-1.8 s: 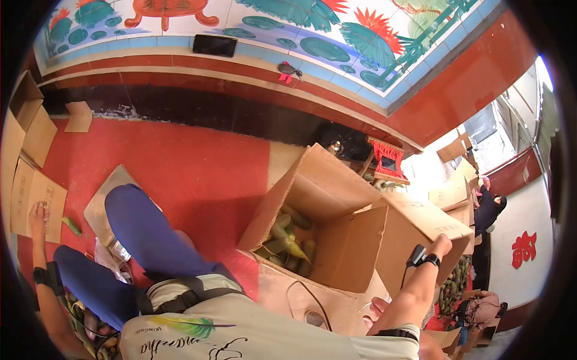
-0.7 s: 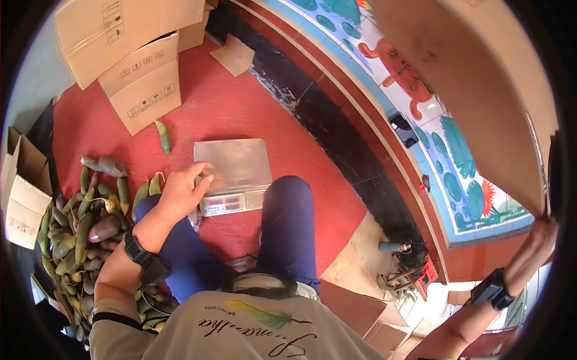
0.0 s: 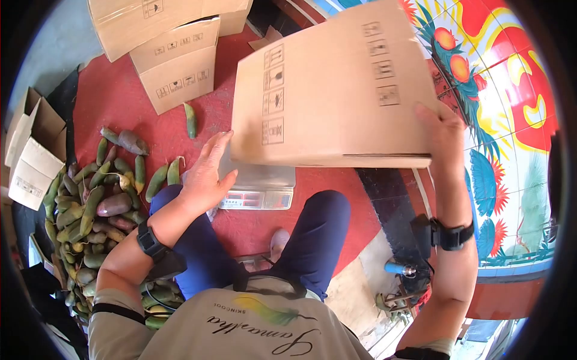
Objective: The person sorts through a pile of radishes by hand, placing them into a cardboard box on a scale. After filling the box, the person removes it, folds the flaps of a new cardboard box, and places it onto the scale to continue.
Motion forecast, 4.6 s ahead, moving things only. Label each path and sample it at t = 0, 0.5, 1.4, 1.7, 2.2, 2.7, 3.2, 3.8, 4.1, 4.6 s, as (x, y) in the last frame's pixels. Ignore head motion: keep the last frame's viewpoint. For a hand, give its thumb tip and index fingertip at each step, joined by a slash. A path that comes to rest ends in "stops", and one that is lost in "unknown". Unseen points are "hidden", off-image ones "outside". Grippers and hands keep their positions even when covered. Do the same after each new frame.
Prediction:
open cardboard box: (329, 94) (316, 118) (294, 119) (290, 118) (290, 120) (283, 119) stops
left hand: (231, 173)/(230, 131) (253, 184)/(252, 139) (251, 174)/(239, 131) (246, 162)/(230, 130) (246, 165)/(226, 122) (244, 163)/(227, 129) (232, 164)/(217, 132) (235, 166)/(222, 135) (232, 165)/(222, 140) (234, 168)/(214, 134)
right hand: (420, 104)/(415, 105) (334, 112)/(335, 114) (336, 168)/(348, 165) (328, 165)/(340, 161) (342, 170)/(350, 151) (355, 193)/(372, 177) (335, 186)/(347, 172) (331, 187)/(342, 174) stops

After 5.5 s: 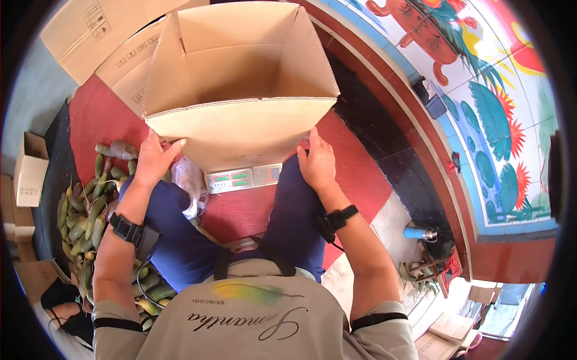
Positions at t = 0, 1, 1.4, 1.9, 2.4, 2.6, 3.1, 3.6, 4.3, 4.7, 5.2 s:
green radish with yellow end: hidden (183, 248) (183, 248) (185, 250) (114, 214) (72, 146) (211, 80) hidden hidden hidden hidden
left hand: (182, 142)/(170, 123) (159, 239)/(155, 236) (187, 259)/(179, 247) (176, 265)/(175, 265) (121, 221)/(124, 220) (66, 169)/(68, 166) (181, 65)/(184, 67) (199, 99)/(196, 105) (126, 199)/(129, 197) (178, 260)/(178, 261) (192, 265)/(188, 255)
right hand: (300, 149)/(314, 126) (320, 145)/(323, 129) (318, 145)/(320, 130) (315, 144)/(317, 129) (311, 147)/(319, 126) (307, 147)/(317, 125) (303, 149)/(317, 126) (300, 148)/(313, 124) (301, 144)/(311, 122) (306, 144)/(313, 123) (308, 146)/(314, 125)

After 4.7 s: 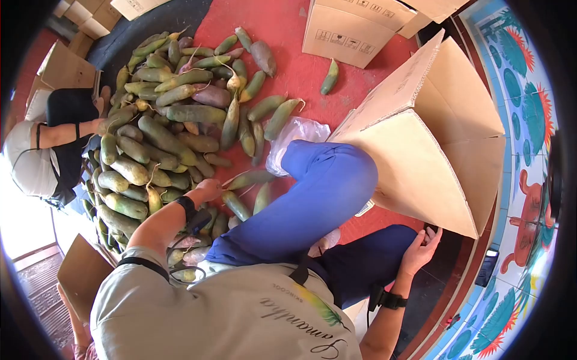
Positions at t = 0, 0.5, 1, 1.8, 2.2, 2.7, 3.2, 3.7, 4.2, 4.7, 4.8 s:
green radish with yellow end: (250, 179) (251, 181) (250, 182) (478, 55) (440, 144) hidden hidden hidden hidden hidden hidden

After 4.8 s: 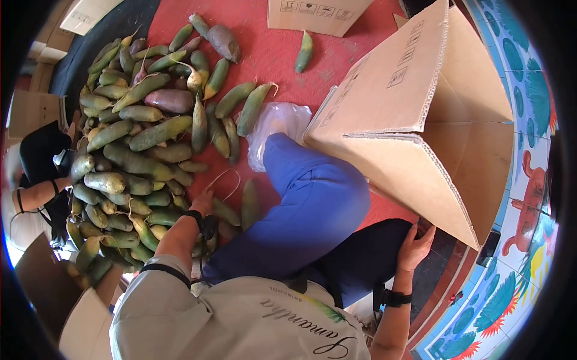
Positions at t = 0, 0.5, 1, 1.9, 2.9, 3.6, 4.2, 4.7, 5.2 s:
green radish with yellow end: hidden hidden hidden hidden hidden (227, 230) (232, 227) (223, 178) hidden
left hand: (211, 208)/(212, 194) (213, 218)/(209, 203) (214, 211)/(213, 208) unknown

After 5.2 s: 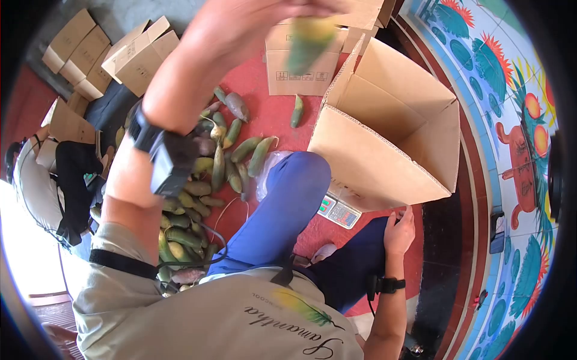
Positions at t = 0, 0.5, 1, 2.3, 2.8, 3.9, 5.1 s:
green radish with yellow end: (310, 42) (394, 141) hidden hidden hidden hidden hidden
bright green tapered radish: (165, 253) (165, 253) (165, 253) (165, 253) (169, 251) (434, 108) hidden
left hand: outside (416, 123)/(405, 128) (265, 121)/(264, 120) (156, 214)/(147, 211) (166, 222)/(164, 225) outside/(448, 32) (244, 111)/(250, 110)

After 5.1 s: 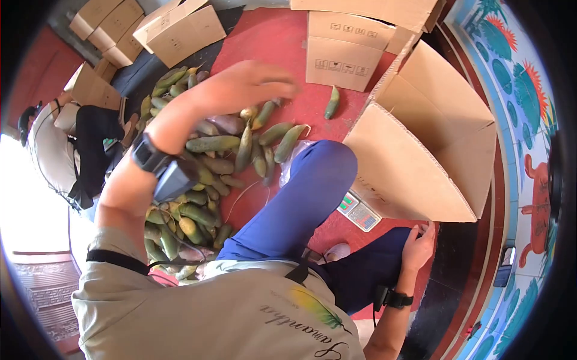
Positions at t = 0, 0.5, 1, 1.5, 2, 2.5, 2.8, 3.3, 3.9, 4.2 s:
plump green radish: hidden (159, 216) (159, 216) (159, 203) (230, 83) (471, 87) (439, 152) hidden hidden hidden
left hand: (290, 93)/(295, 94) (147, 190)/(144, 188) (150, 206)/(150, 203) (154, 196)/(153, 196) (203, 57)/(194, 71) (480, 33)/(461, 37) (450, 132)/(439, 132) (354, 115)/(358, 108) (158, 187)/(155, 185) (165, 198)/(167, 193)

